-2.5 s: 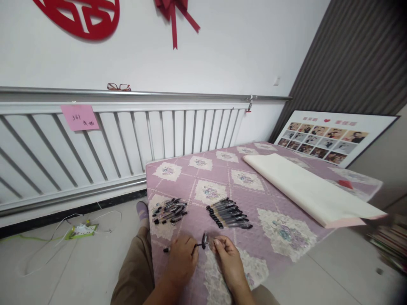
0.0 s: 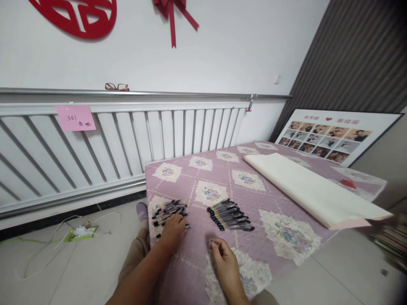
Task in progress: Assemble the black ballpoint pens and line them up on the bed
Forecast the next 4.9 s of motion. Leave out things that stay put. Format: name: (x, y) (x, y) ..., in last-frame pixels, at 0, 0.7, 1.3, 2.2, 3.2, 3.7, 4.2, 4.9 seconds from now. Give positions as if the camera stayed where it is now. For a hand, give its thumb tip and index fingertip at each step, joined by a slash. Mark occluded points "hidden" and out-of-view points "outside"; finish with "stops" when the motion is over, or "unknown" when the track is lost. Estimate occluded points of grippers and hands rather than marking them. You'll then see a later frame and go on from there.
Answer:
black ballpoint pen: (238, 227) (238, 227) (233, 237) (207, 245) (197, 254) (198, 255) (203, 253) (202, 252)
black pen cap: (249, 228) (249, 228) (238, 233) (220, 240) (209, 248) (210, 249) (216, 246) (216, 246)
left hand: (185, 228)/(187, 225) (191, 226)/(192, 222) (223, 231)/(223, 232) (188, 252)/(191, 253) (202, 253)/(207, 253) (203, 255)/(207, 251) (206, 254)/(210, 256) (206, 253)/(208, 261)
right hand: (212, 242)/(209, 242) (223, 239)/(218, 244) (242, 240)/(233, 242) (221, 238)/(220, 239) (212, 243)/(211, 246) (214, 243)/(211, 243) (211, 244)/(210, 245) (211, 245)/(210, 244)

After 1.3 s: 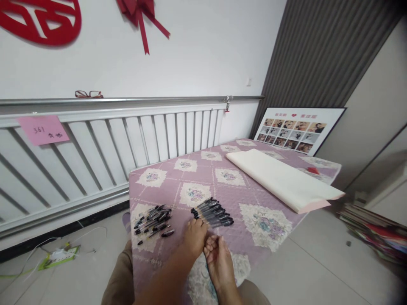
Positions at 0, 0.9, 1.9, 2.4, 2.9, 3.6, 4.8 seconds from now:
black ballpoint pen: (214, 233) (187, 246) (177, 257) (179, 257) (184, 254) (182, 254) (166, 259)
black pen cap: (217, 229) (201, 239) (190, 248) (191, 249) (197, 245) (197, 245) (181, 257)
left hand: (205, 229)/(206, 230) (170, 256)/(174, 256) (185, 255)/(190, 253) (185, 256)/(190, 252) (188, 255)/(192, 256) (187, 253)/(190, 261) (176, 262)/(176, 263)
right hand: (220, 235)/(213, 238) (201, 237)/(202, 237) (193, 243)/(192, 245) (195, 242)/(193, 243) (192, 244)/(192, 245) (192, 245)/(192, 244) (180, 259)/(180, 265)

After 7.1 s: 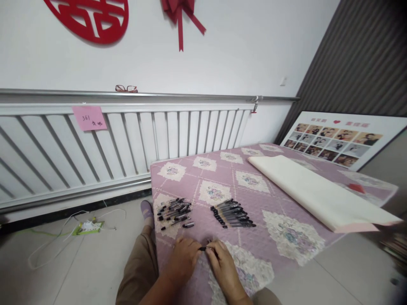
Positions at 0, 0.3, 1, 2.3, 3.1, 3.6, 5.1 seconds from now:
black pen cap: (210, 241) (210, 242) (215, 251) stops

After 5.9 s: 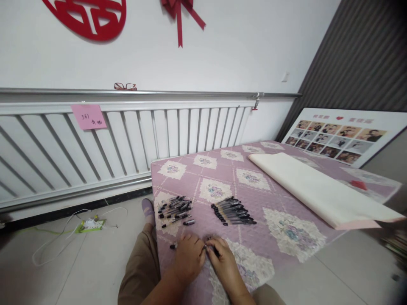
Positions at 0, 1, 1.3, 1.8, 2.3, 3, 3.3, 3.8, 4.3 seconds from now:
black ballpoint pen: (189, 247) (188, 246) (188, 246) (187, 239) (178, 222) stops
black pen cap: (215, 251) (209, 245) (209, 248) (207, 239) (194, 218) (193, 216) stops
left hand: (202, 250)/(203, 249) (200, 248)/(203, 241) (206, 252)/(209, 238) (206, 242)/(205, 239) (194, 220)/(193, 219) (191, 218)/(194, 214) (192, 219)/(195, 216) (225, 229)/(225, 230) (225, 229)/(224, 226)
right hand: (209, 246)/(205, 245) (213, 249)/(206, 242) (215, 246)/(209, 239) (215, 246)/(210, 243) (214, 246)/(209, 245) (216, 247)/(211, 246) (217, 246)/(212, 245) (236, 244)/(229, 251) (235, 244)/(227, 251)

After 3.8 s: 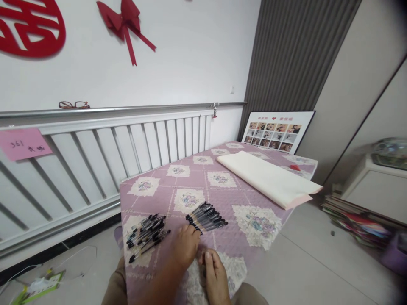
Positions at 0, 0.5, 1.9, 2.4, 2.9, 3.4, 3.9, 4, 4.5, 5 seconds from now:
black ballpoint pen: (212, 228) (207, 234) (182, 262) (180, 267) (174, 265) (172, 262) (172, 266) stops
black pen cap: (223, 224) hidden (192, 255) (190, 257) (203, 247) (193, 258) (187, 259) stops
left hand: (198, 238)/(198, 238) (200, 237)/(199, 234) (181, 265)/(188, 263) (184, 266)/(189, 265) (178, 265)/(184, 256) (175, 264)/(182, 258) (179, 266)/(186, 263) stops
right hand: (206, 251)/(202, 262) (204, 252)/(200, 262) (191, 255)/(190, 254) (193, 254)/(192, 258) (204, 247)/(205, 245) (197, 253)/(196, 254) (190, 256)/(193, 270) (190, 256)/(193, 270) (190, 258)/(192, 269) (189, 258)/(190, 263)

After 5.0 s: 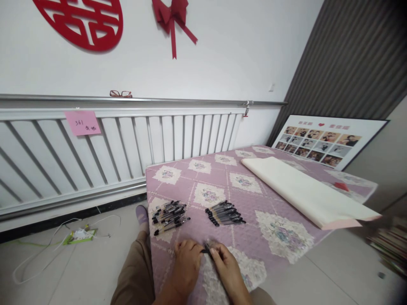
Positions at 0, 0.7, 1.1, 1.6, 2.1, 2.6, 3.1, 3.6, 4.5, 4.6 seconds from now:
black ballpoint pen: (194, 250) (194, 250) (194, 250) (193, 250) (193, 250) (193, 250) (190, 252) (190, 253) (173, 229) (173, 230)
left hand: (198, 252)/(204, 252) (198, 250)/(204, 251) (198, 252)/(205, 253) (198, 251)/(204, 251) (198, 251)/(204, 251) (197, 252)/(204, 249) (203, 251)/(207, 253) (204, 253)/(208, 251) (187, 227)/(189, 226) (184, 230)/(186, 228)
right hand: (211, 248)/(210, 253) (211, 249)/(210, 248) (211, 250)/(211, 255) (211, 248)/(211, 256) (210, 249)/(211, 254) (211, 249)/(209, 248) (213, 247)/(209, 248) (209, 248)/(203, 250) (208, 254)/(207, 245) (209, 254)/(207, 246)

